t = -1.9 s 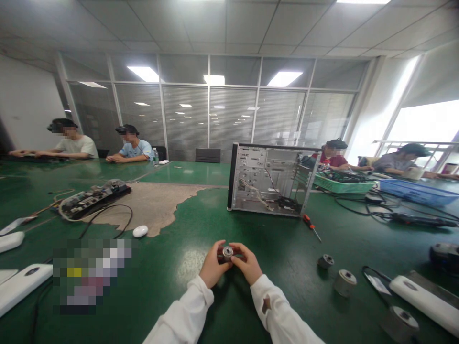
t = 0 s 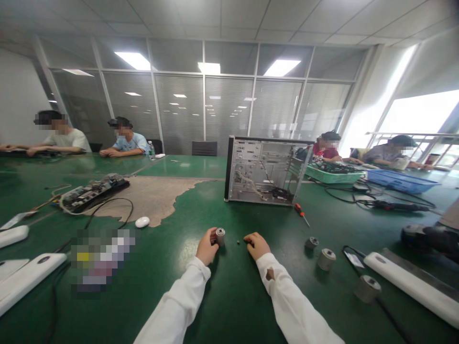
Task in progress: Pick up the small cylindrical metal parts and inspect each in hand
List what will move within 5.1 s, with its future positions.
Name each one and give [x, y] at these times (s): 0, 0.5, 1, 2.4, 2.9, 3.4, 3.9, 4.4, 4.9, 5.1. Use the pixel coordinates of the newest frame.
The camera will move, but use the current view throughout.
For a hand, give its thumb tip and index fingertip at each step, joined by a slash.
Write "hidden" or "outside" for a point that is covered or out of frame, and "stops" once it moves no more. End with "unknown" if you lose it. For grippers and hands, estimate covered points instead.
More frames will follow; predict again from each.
grey metal cylinder: [220, 236] [233, 244] [270, 257] hidden [332, 269] stops
shiny silver metal cylinder: [366, 289] [366, 289] [366, 289] [366, 289] [366, 291] [366, 293] [366, 296] [229, 247] [219, 237] [220, 239]
tiny dark metal insert: [238, 243] [238, 243] [238, 243] [315, 251] [335, 259] [336, 263] [336, 263] hidden hidden hidden
right hand: [251, 245]/[244, 240] [234, 251]/[230, 232] [268, 260]/[263, 250] [317, 256]/[314, 252] [338, 260]/[337, 261] [349, 270]/[340, 259] [358, 293]/[351, 274] [234, 246]/[232, 233] [232, 232]/[230, 230] [229, 235]/[228, 232]

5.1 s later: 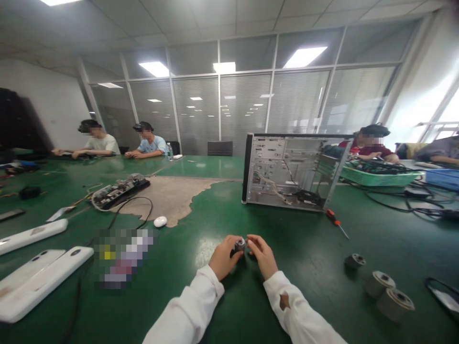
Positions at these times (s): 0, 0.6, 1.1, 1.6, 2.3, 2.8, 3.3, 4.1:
shiny silver metal cylinder: [240, 247] [238, 239] [242, 238] [239, 236] [237, 238] [239, 239] [241, 242] [245, 243]
left hand: [241, 253]/[245, 241] [235, 233]/[231, 230] [237, 235]/[238, 233] [233, 230]/[244, 236] [229, 229]/[247, 240] [231, 229]/[247, 238] [238, 233]/[246, 235] [252, 255]/[246, 233]
right hand: [249, 242]/[248, 238] [244, 251]/[245, 239] [246, 253]/[246, 235] [248, 253]/[249, 234] [251, 248]/[252, 235] [251, 248]/[252, 237] [252, 245]/[251, 238] [254, 243]/[251, 238]

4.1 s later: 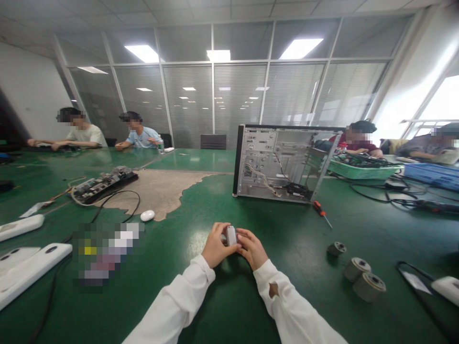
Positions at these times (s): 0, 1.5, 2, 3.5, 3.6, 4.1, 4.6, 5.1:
tiny dark metal insert: hidden hidden hidden [232, 239] [233, 240] [233, 241] [242, 237] [245, 242]
left hand: [238, 247]/[233, 227] [239, 251]/[235, 232] [231, 232]/[235, 235] [237, 254]/[236, 240] [238, 256]/[238, 242] [240, 257]/[240, 243] [235, 250]/[235, 239] [230, 244]/[230, 234]
right hand: [240, 236]/[238, 231] [242, 238]/[235, 235] [243, 231]/[230, 239] [239, 240]/[237, 235] [238, 241]/[235, 237] [236, 242]/[234, 241] [243, 239]/[241, 239] [247, 242]/[245, 243]

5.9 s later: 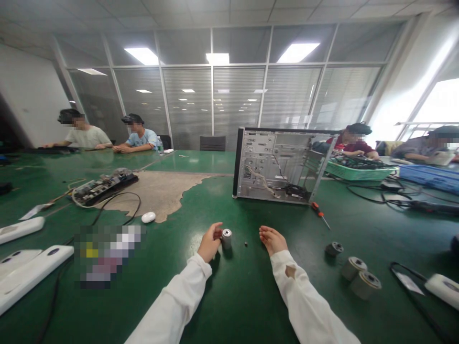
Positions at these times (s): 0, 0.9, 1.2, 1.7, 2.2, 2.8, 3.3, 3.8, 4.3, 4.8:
shiny silver metal cylinder: [227, 239] [226, 240] [231, 245] [300, 293] [405, 310] stops
tiny dark metal insert: [246, 244] [246, 244] [246, 244] [246, 244] [246, 244] [241, 245] [306, 261] [401, 284] [406, 295] hidden
right hand: [262, 232]/[263, 229] [239, 251]/[234, 236] [235, 256]/[232, 235] [295, 299]/[297, 273] [363, 329]/[369, 304] [246, 250]/[237, 246] [355, 296]/[347, 284] [406, 294]/[397, 287] [409, 300]/[412, 303] [361, 278]/[369, 272]

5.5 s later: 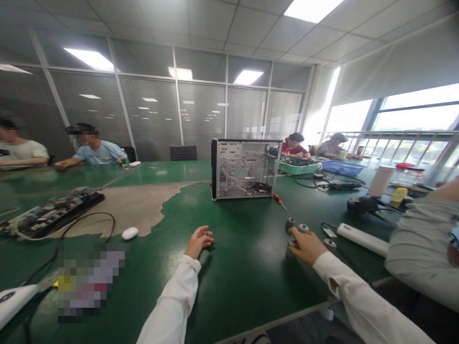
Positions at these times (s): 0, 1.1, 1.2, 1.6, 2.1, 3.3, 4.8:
grey metal cylinder: [294, 245] [221, 229] [223, 229] [223, 231] [226, 233] [221, 229] [223, 231]
left hand: [209, 237]/[208, 228] [223, 233]/[223, 226] [223, 232]/[220, 225] [220, 230]/[214, 227] [220, 228]/[219, 230] [214, 227]/[221, 230] [221, 229]/[221, 224]
right hand: [293, 245]/[288, 235] [233, 222]/[230, 222] [231, 224]/[229, 224] [229, 235]/[227, 228] [230, 233]/[228, 226] [234, 224]/[230, 224] [234, 226]/[230, 225]

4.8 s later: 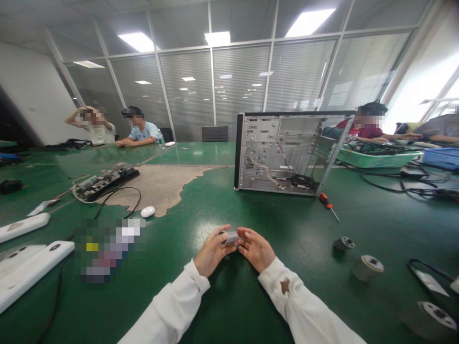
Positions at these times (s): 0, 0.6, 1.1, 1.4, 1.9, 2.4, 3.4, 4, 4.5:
grey metal cylinder: [229, 237] [231, 241] [234, 244] [237, 245] [236, 243] [232, 241] [233, 241] [234, 245] [226, 237]
tiny dark metal insert: hidden hidden hidden hidden hidden hidden [233, 237] [235, 240] [244, 239]
left hand: [227, 235]/[231, 226] [234, 255]/[232, 222] [233, 258]/[236, 222] [236, 260]/[232, 220] [235, 257]/[229, 219] [225, 250]/[234, 222] [231, 251]/[231, 220] [238, 255]/[236, 225] [227, 242]/[225, 219]
right hand: [246, 234]/[243, 230] [241, 238]/[239, 234] [234, 247]/[234, 232] [240, 245]/[234, 230] [241, 239]/[234, 231] [235, 248]/[236, 230] [239, 245]/[236, 231] [240, 244]/[236, 241] [245, 240]/[244, 240]

